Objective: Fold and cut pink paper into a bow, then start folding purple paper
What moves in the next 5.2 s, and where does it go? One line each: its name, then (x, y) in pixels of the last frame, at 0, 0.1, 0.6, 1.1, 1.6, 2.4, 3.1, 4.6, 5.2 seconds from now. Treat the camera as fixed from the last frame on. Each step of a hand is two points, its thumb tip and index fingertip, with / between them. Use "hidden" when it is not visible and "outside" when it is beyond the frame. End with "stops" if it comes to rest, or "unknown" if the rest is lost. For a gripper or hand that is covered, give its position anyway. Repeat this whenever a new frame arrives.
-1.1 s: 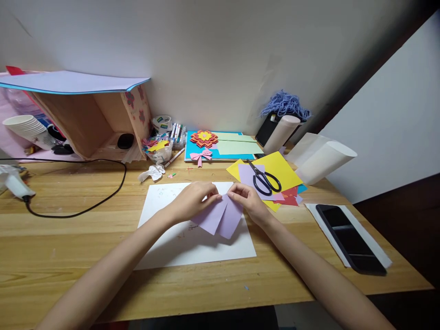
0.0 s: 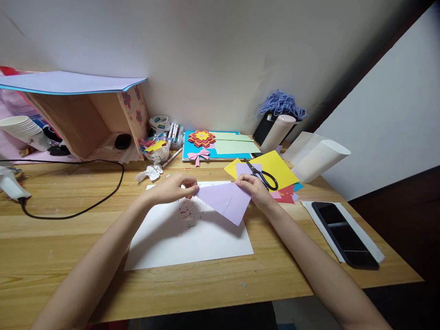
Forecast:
folded purple paper: (225, 201) (223, 201) (214, 207) (209, 223) (209, 221) (213, 208) (224, 201) (193, 157) (205, 166)
black scissors: (261, 176) (261, 176) (261, 176) (261, 176) (261, 176) (261, 176) (261, 176) (241, 183) (226, 206)
left hand: (198, 189)/(191, 198) (193, 190)/(187, 198) (182, 196)/(177, 204) (214, 200)/(211, 205) (213, 201)/(211, 207) (204, 195)/(200, 198) (199, 192)/(195, 195) (185, 162)/(180, 174) (196, 170)/(190, 182)
right hand: (236, 182)/(240, 187) (235, 183)/(237, 188) (228, 192)/(228, 195) (219, 202)/(219, 205) (219, 200)/(219, 202) (232, 183)/(231, 187) (232, 185)/(234, 187) (245, 177)/(235, 186) (231, 199)/(216, 213)

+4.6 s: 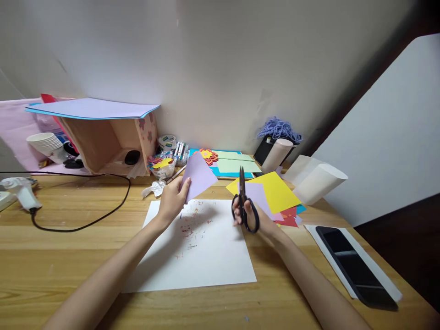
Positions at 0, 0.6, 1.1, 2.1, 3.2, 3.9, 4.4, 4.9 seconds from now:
folded purple paper: (198, 176) (209, 185) (209, 185) (208, 185) (210, 189) (213, 194) (209, 197) (211, 207)
black scissors: (243, 204) (228, 226) (228, 226) (227, 225) (226, 225) (227, 223) (226, 224) (225, 230)
left hand: (191, 180)/(185, 192) (201, 188)/(194, 200) (200, 188)/(194, 201) (200, 188)/(193, 200) (205, 191)/(199, 202) (209, 194)/(204, 205) (205, 191)/(199, 202) (206, 195)/(200, 207)
right hand: (247, 198)/(237, 206) (233, 219)/(219, 233) (234, 219)/(218, 234) (229, 221)/(220, 233) (225, 222)/(221, 233) (227, 219)/(220, 231) (222, 222)/(221, 232) (227, 223)/(216, 237)

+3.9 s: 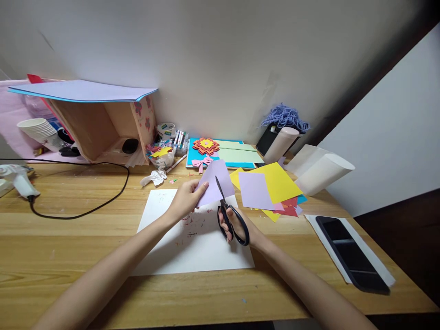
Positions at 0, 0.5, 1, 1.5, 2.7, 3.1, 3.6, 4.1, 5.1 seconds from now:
folded purple paper: (213, 183) (210, 186) (211, 196) (210, 197) (205, 209) (205, 215) (205, 216) (205, 216) (192, 204)
black scissors: (228, 212) (226, 213) (225, 219) (225, 218) (223, 219) (223, 220) (223, 219) (224, 217) (258, 192)
left hand: (210, 183)/(204, 195) (206, 180)/(199, 191) (206, 184)/(200, 196) (206, 184)/(199, 197) (207, 184)/(201, 196) (209, 186)/(201, 198) (209, 186)/(201, 197) (209, 186)/(201, 197) (184, 181)/(186, 189)
right hand: (227, 208)/(220, 220) (222, 211)/(221, 221) (228, 212)/(215, 226) (220, 212)/(216, 223) (219, 214)/(218, 226) (220, 217)/(217, 230) (219, 217)/(217, 227) (217, 215)/(218, 226) (225, 209)/(220, 203)

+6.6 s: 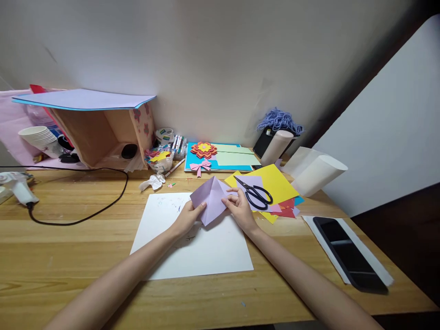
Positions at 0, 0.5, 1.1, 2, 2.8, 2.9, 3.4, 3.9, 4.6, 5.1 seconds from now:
folded purple paper: (211, 200) (206, 210) (205, 208) (210, 208) (212, 209) stops
left hand: (207, 202)/(211, 199) (200, 208)/(207, 198) (205, 211)/(210, 202) (210, 205)/(208, 204) (206, 202)/(209, 211) (207, 201)/(208, 208) (205, 201)/(209, 200) (205, 201)/(209, 201) (205, 201)/(206, 205) (205, 201)/(205, 202)
right hand: (224, 198)/(228, 192) (229, 213)/(214, 209) (220, 213)/(221, 214) (217, 209)/(222, 212) (213, 211)/(214, 208) (214, 209)/(214, 206) (214, 209)/(215, 208) stops

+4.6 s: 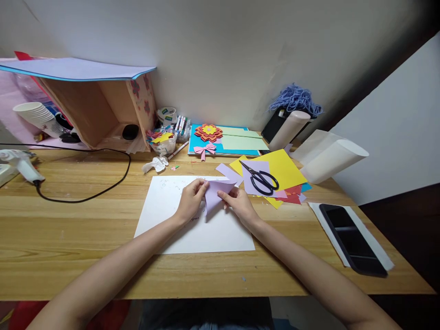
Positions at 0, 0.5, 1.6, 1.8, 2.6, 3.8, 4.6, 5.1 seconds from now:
right hand: (219, 192)/(219, 193) (219, 191)/(219, 194) (219, 190)/(220, 195) (219, 190)/(220, 194) (227, 184)/(224, 183) (237, 176)/(232, 184) (221, 190)/(226, 196) (218, 199)/(218, 206)

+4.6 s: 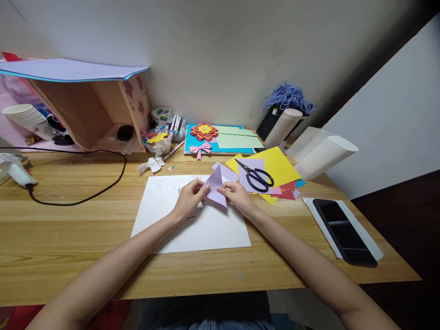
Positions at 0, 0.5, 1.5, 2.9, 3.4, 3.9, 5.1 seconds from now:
folded purple paper: (217, 187) (212, 187) (219, 188) (210, 188) (213, 188) (210, 188) (216, 172)
left hand: (209, 187)/(207, 191) (206, 184)/(204, 190) (201, 178)/(209, 187) (214, 198)/(211, 188) (213, 198)/(211, 185) (210, 197)/(209, 185) (197, 174)/(202, 178)
right hand: (217, 189)/(222, 195) (214, 197)/(214, 204) (230, 181)/(231, 186) (220, 189)/(221, 192) (219, 195)/(220, 197) (230, 182)/(228, 184) (225, 183)/(222, 185)

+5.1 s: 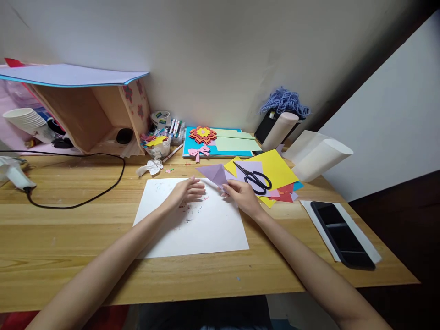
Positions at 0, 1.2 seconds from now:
folded purple paper: (214, 175) (203, 195)
left hand: (196, 177)/(200, 181) (205, 193)/(204, 184)
right hand: (223, 186)/(220, 188) (224, 197)/(213, 186)

